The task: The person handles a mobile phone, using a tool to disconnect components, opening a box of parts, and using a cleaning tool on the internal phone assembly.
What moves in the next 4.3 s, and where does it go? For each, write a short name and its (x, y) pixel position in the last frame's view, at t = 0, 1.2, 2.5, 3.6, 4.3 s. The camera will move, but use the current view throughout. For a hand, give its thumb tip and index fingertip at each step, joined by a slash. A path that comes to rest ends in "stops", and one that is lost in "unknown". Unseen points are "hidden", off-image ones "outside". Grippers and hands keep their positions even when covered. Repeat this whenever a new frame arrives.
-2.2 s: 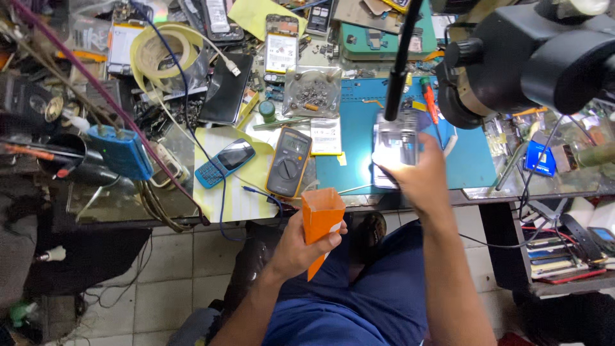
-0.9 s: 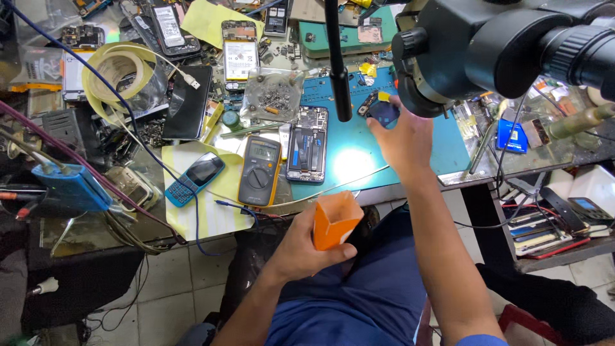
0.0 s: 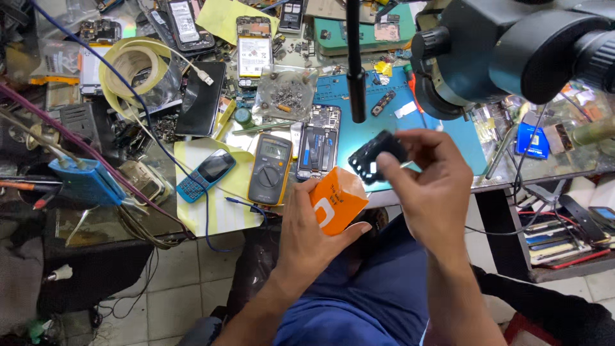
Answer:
orange paper pouch with a white 8: (337, 201) (325, 224) (339, 211) stops
narrow black phone speaker module: (382, 102) hidden (383, 120) (401, 151) (395, 140)
left hand: (369, 226)/(321, 185) (353, 239)/(308, 208) (369, 231)/(323, 196) (369, 233)/(327, 197) (367, 233)/(329, 201)
right hand: (382, 157)/(398, 137) (389, 112)/(367, 104) (386, 125)/(382, 119) (415, 159)/(405, 153) (407, 149)/(400, 139)

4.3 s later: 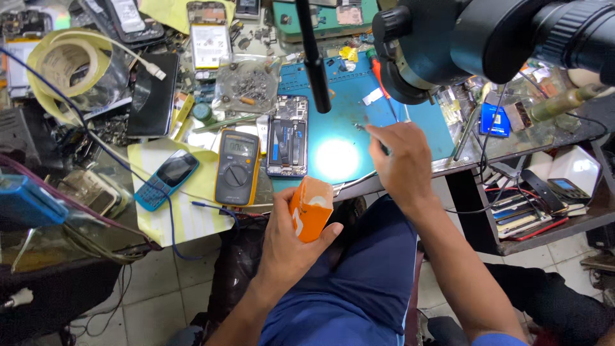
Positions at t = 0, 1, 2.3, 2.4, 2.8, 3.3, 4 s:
orange paper pouch with a white 8: (311, 209) (304, 213) (322, 223) (323, 225) (323, 224) (322, 213) (316, 206)
narrow black phone speaker module: (363, 129) (373, 145) hidden hidden hidden hidden hidden
left hand: (340, 226)/(300, 196) (335, 231)/(302, 201) (341, 248)/(310, 204) (341, 249)/(316, 206) (341, 246)/(311, 207) (354, 227)/(313, 192) (350, 222)/(308, 194)
right hand: (375, 137)/(368, 127) (376, 152)/(371, 138) (384, 110)/(373, 102) (382, 108)/(375, 101) (376, 115)/(376, 108) (335, 195)/(340, 186) (450, 108)/(443, 98)

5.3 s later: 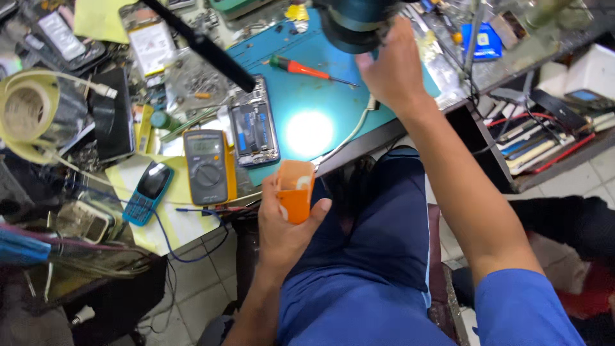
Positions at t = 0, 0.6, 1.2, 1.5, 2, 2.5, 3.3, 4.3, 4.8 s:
orange paper pouch with a white 8: (295, 191) (297, 189) (316, 194) (310, 201) (294, 202) (293, 203) (314, 202) (288, 198) (279, 201)
left hand: (326, 201)/(288, 173) (319, 204)/(288, 178) (334, 210)/(300, 179) (334, 217)/(293, 185) (318, 218)/(278, 187) (313, 220)/(279, 187) (334, 220)/(298, 183) (310, 211)/(285, 176) (302, 208)/(285, 180)
right hand: (360, 48)/(369, 18) (368, 42)/(399, 56) (315, 187)/(310, 181) (313, 183)/(309, 176) (354, 55)/(354, 46) unknown

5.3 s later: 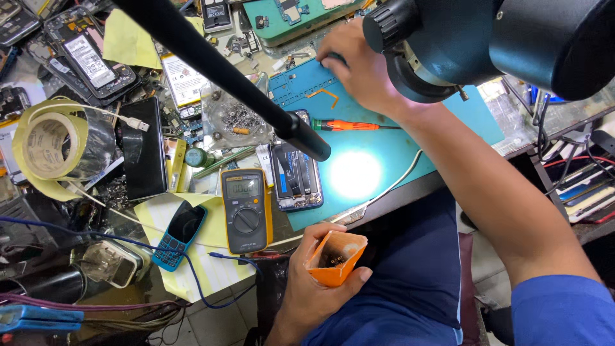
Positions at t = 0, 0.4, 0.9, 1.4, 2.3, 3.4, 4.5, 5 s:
orange paper pouch with a white 8: (336, 259) (336, 260) (339, 258) (339, 258) (340, 258) (340, 258) (342, 262) (359, 275)
small black phone component: hidden hidden hidden (363, 116) (365, 120) hidden (315, 70) (315, 70)
left hand: (367, 271)/(342, 232) (368, 271)/(342, 231) (367, 272)/(342, 232) (368, 270)/(343, 232) (368, 269)/(344, 232) (368, 269)/(343, 233) (368, 271)/(343, 237) (393, 283)/(351, 223)
right hand: (322, 57)/(322, 58) (331, 55)/(326, 59) (350, 102)/(344, 98) (386, 123)/(376, 112) (375, 122)/(370, 116) (372, 121)/(371, 119) (406, 148)/(388, 132) (375, 316)/(375, 275)

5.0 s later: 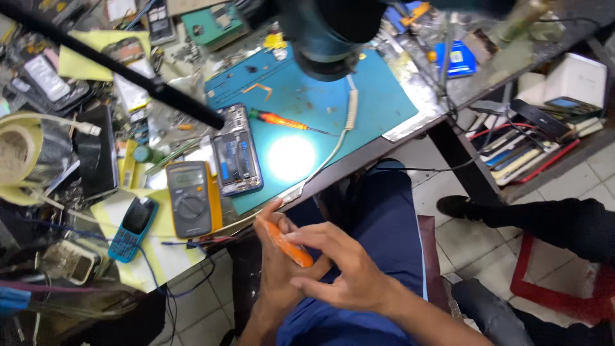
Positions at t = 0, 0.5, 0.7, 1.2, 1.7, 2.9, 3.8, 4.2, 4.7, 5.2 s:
orange paper pouch with a white 8: (286, 244) (344, 231) (347, 210) (349, 200) (339, 192) (343, 201) (349, 207) (364, 202) (364, 197) (393, 170)
opened phone with black and blue battery: (235, 152) (235, 152) (235, 152) (235, 152) (235, 152) (233, 152) (350, 211) (367, 205) (372, 200) (414, 168)
left hand: (326, 253)/(283, 201) (341, 230)/(336, 218) (343, 215)/(335, 197) (355, 197)/(346, 191) (256, 207)/(231, 185) (258, 179)/(209, 140) (360, 234)/(323, 179) (376, 230)/(343, 174) (377, 215)/(327, 161) (351, 176)/(358, 165)
right hand: (296, 277)/(292, 238) (366, 234)/(362, 222) (366, 226)/(366, 224) (368, 209)/(364, 203) (349, 212)/(349, 203) (353, 222)/(354, 198) (375, 224)/(359, 200) (389, 219)/(372, 196) (389, 216)/(376, 189) (428, 178)/(421, 153)

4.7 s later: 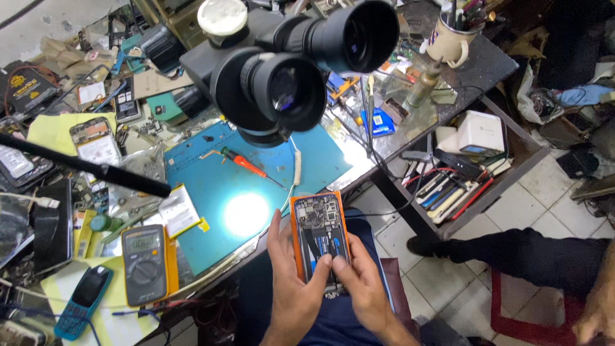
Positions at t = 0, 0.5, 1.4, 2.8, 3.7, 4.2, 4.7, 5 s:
orange paper pouch with a white 8: (315, 240) (343, 214) hidden hidden hidden hidden hidden hidden
opened phone with black and blue battery: (322, 242) (360, 210) hidden hidden hidden hidden hidden hidden
opened phone with white battery: (97, 152) (97, 152) (97, 152) (97, 152) (115, 140) (71, 135) (79, 259) outside
left hand: (326, 256)/(279, 210) (307, 222)/(314, 212) (294, 212)/(298, 194) (195, 266)/(186, 248) (116, 144)/(79, 144) (85, 139)/(80, 136) unknown
right hand: (338, 256)/(327, 232) (371, 218)/(366, 197) (354, 93)/(359, 75) (242, 200)/(243, 203) (248, 190)/(246, 190) (257, 187)/(254, 187) (288, 237)/(280, 246) (220, 316)/(218, 308)

